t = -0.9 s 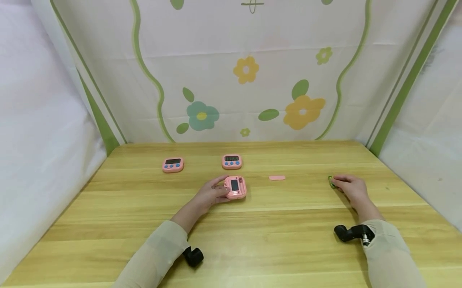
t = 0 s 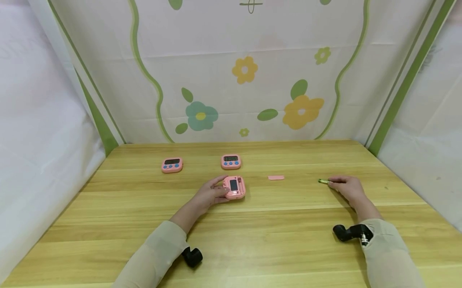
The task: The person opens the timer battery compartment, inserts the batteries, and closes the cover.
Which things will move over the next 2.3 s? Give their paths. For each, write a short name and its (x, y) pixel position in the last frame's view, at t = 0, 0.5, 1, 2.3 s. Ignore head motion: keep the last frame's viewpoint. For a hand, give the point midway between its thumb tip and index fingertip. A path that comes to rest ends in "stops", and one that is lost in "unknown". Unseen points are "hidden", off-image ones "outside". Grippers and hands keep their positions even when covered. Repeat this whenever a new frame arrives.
green and yellow battery: (326, 182) (325, 182) (324, 180) (265, 166)
right hand: (332, 182) (331, 183) (329, 180) (268, 167)

